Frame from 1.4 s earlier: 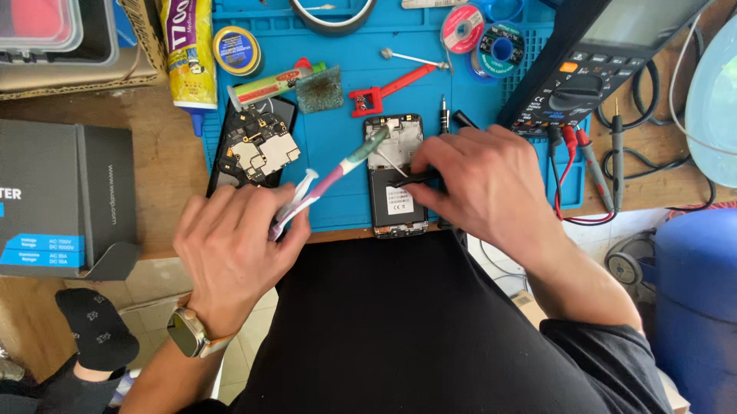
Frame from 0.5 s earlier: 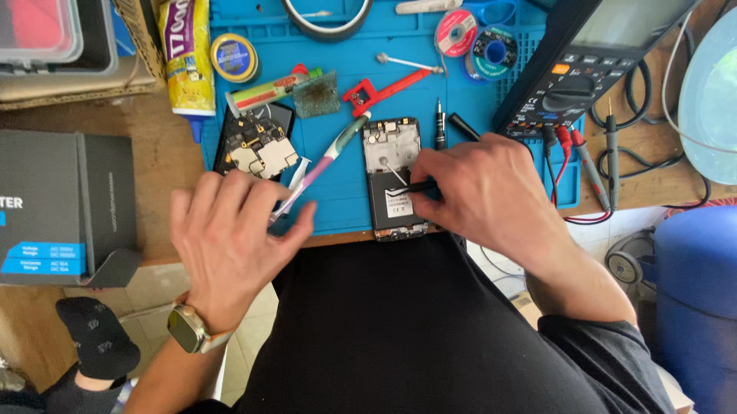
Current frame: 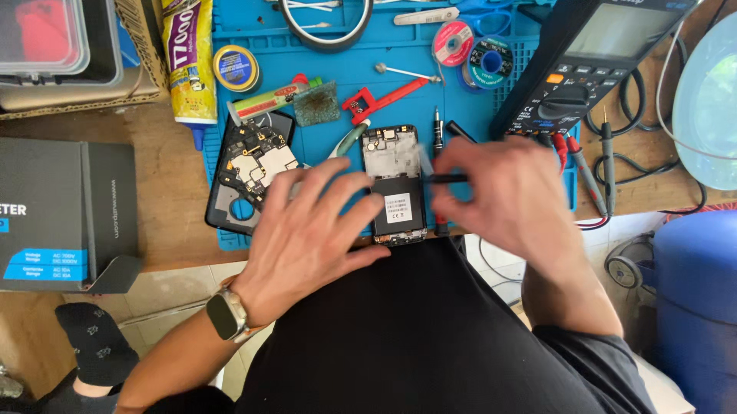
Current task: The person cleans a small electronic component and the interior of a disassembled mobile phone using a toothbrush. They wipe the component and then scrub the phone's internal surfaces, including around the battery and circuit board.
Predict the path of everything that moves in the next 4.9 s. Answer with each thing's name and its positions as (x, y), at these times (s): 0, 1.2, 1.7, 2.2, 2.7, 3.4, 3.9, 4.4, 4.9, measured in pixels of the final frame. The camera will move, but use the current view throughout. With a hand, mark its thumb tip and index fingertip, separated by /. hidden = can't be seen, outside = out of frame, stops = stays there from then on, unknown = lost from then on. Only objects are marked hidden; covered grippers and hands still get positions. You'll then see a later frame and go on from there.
black curved tweezers: (447, 178) (447, 192) (508, 179) (447, 213) (422, 189) (398, 164) stops
white cotton swab: (426, 161) (462, 175) stops
disassembled phone frame with white label: (394, 185) (408, 180) (456, 144) (381, 207) (323, 198) (362, 243) (343, 252) (340, 251) (349, 242)
left hand: (386, 249)/(373, 200) (415, 248)/(401, 199) (410, 251)/(394, 195) (330, 191)/(401, 133) (234, 167)/(318, 113) (326, 217)/(399, 172) (328, 235)/(383, 177) (329, 234)/(381, 175) (286, 202)/(394, 171)
right hand: (442, 188)/(443, 167) (434, 201)/(456, 203) (509, 187)/(510, 198) (428, 219)/(432, 211) (427, 199)/(425, 187) (390, 58)/(339, 13) outside outside (392, 52)/(393, 9)

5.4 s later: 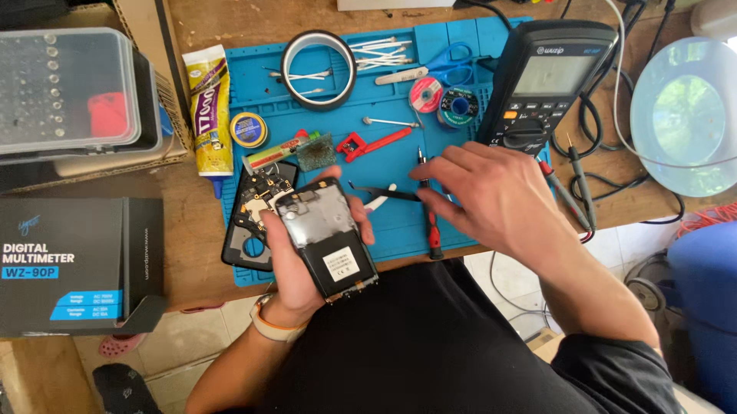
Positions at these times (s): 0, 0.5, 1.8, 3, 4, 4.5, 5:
clear syringe with needle: (299, 232) (299, 232) (299, 232) (415, 156) (402, 262) (389, 255) (416, 236)
disassembled phone frame with white label: (326, 239) (350, 244) (381, 306) (329, 262) (280, 218) (274, 209) (271, 207)
left hand: (263, 212)/(339, 172) (302, 232)/(371, 195) (361, 338)/(423, 285) (280, 257)/(361, 216) (207, 209)/(278, 130) (198, 196)/(268, 121) (196, 192)/(262, 119)
right hand: (417, 190)/(420, 177) (461, 207)/(455, 198) (320, 227)/(308, 212) (423, 172)/(430, 148) (421, 264)/(435, 243) (400, 256)/(416, 241) (426, 237)/(445, 227)

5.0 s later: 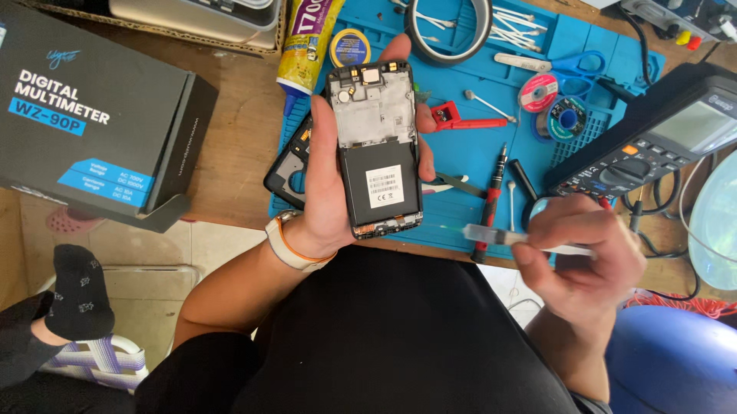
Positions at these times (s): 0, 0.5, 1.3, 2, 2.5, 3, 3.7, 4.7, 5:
clear syringe with needle: (507, 238) (480, 241) (487, 190) (515, 191) (583, 189) (508, 178) (562, 179) (536, 180) (469, 221)
disassembled phone frame with white label: (375, 151) (378, 153) (408, 178) (412, 179) (416, 183) (420, 187) (417, 183) (378, 150) (386, 151)
left hand: (312, 101)/(403, 47) (319, 106)/(407, 53) (339, 136)/(451, 93) (344, 143)/(451, 96) (369, 135)/(458, 100) (375, 143)/(464, 109) (372, 140)/(460, 103) (320, 123)/(382, 52) (331, 120)/(398, 54)
right hand: (517, 243)/(541, 240) (482, 244)/(503, 246) (492, 203)/(521, 194) (525, 200)/(554, 201) (601, 203)/(643, 204) (513, 189)/(545, 188) (570, 191)/(609, 196) (529, 187)/(555, 198) (469, 225)/(492, 239)

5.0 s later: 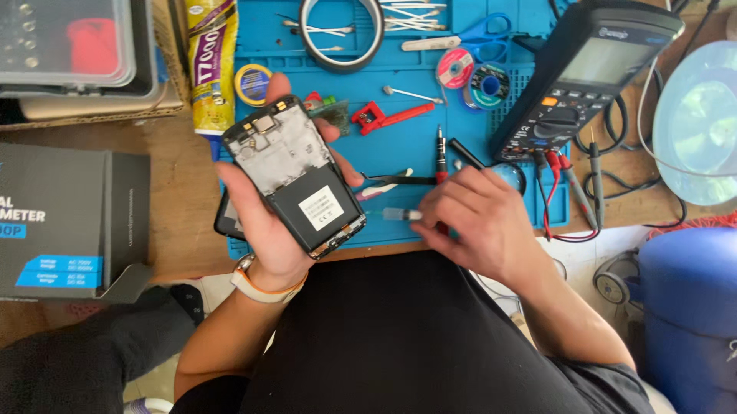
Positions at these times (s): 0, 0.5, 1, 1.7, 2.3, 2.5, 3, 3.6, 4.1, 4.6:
pink and green toothbrush: (378, 189) (378, 189) (378, 189) (361, 190) (408, 179) (422, 180) (408, 211) (431, 193) (428, 175) (414, 204)
disassembled phone frame with white label: (295, 177) (300, 176) (287, 174) (276, 183) (235, 181) (224, 172) (284, 163) (307, 163) (341, 178) (356, 183)
left hand: (220, 170)/(282, 83) (228, 170)/(287, 84) (213, 178)/(268, 90) (194, 188)/(251, 94) (123, 184)/(196, 62) (108, 161)/(176, 50) (198, 135)/(267, 55) (225, 139)/(300, 57) (272, 144)/(349, 80) (292, 144)/(372, 91)
right hand: (410, 220)/(435, 227) (466, 163)/(478, 158) (424, 217)/(431, 196) (353, 185)/(379, 185) (403, 173)/(417, 172) (420, 174)/(431, 175) (415, 222)/(426, 205) (437, 193)/(465, 189) (437, 179)/(464, 175) (426, 208)/(446, 196)

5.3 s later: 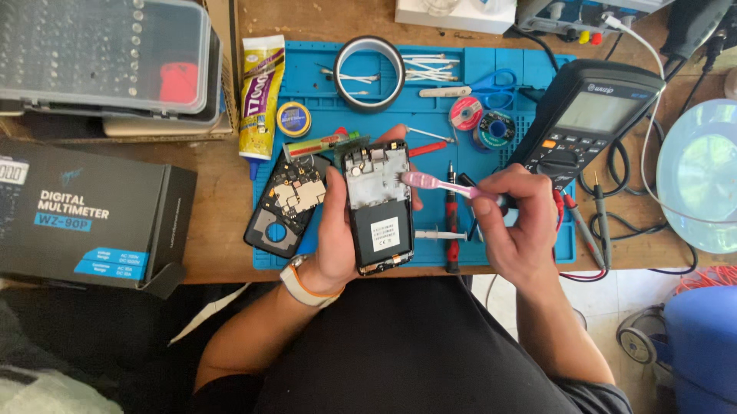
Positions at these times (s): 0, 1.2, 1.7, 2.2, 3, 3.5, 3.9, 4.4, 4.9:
pink and green toothbrush: (463, 190) (428, 212) (430, 212) (429, 215) (425, 218) (424, 219) (424, 220) (430, 195) (423, 205)
left hand: (330, 147)/(416, 153) (339, 164)/(407, 156) (343, 161)/(407, 153) (344, 167)/(408, 146) (346, 158)/(428, 167) (345, 164)/(419, 166) (345, 158)/(424, 165) stops
right hand: (477, 200)/(486, 187) (436, 219)/(437, 208) (437, 220)/(438, 207) (434, 224)/(435, 210) (429, 227)/(431, 215) (429, 228)/(431, 217) (428, 230)/(430, 217) (437, 211)/(441, 198) (429, 219)/(432, 205)

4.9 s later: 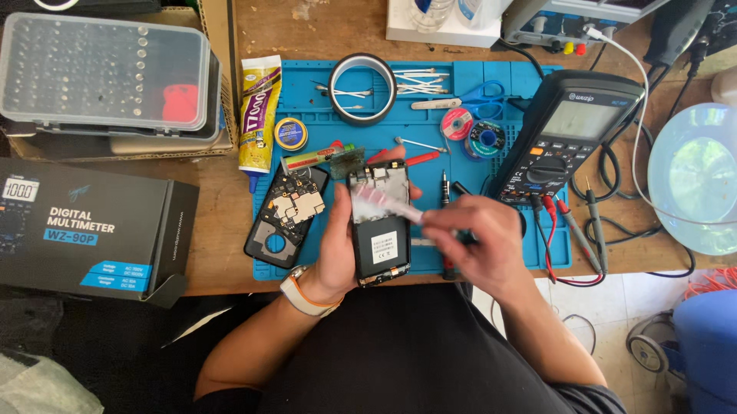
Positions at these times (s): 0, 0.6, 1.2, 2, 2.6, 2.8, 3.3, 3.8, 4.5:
pink and green toothbrush: (415, 215) (415, 229) (427, 226) (429, 224) (426, 226) (424, 226) stops
left hand: (338, 175)/(413, 173) (331, 166)/(415, 171) (329, 184)/(398, 150) (330, 187)/(393, 153) (334, 189)/(397, 155) (332, 190)/(393, 154) (335, 193)/(394, 155) stops
right hand: (421, 228)/(423, 215) (426, 241)/(430, 233) (441, 238)/(447, 231) (436, 234)/(442, 226) (431, 235)/(438, 227) (429, 234)/(436, 228) stops

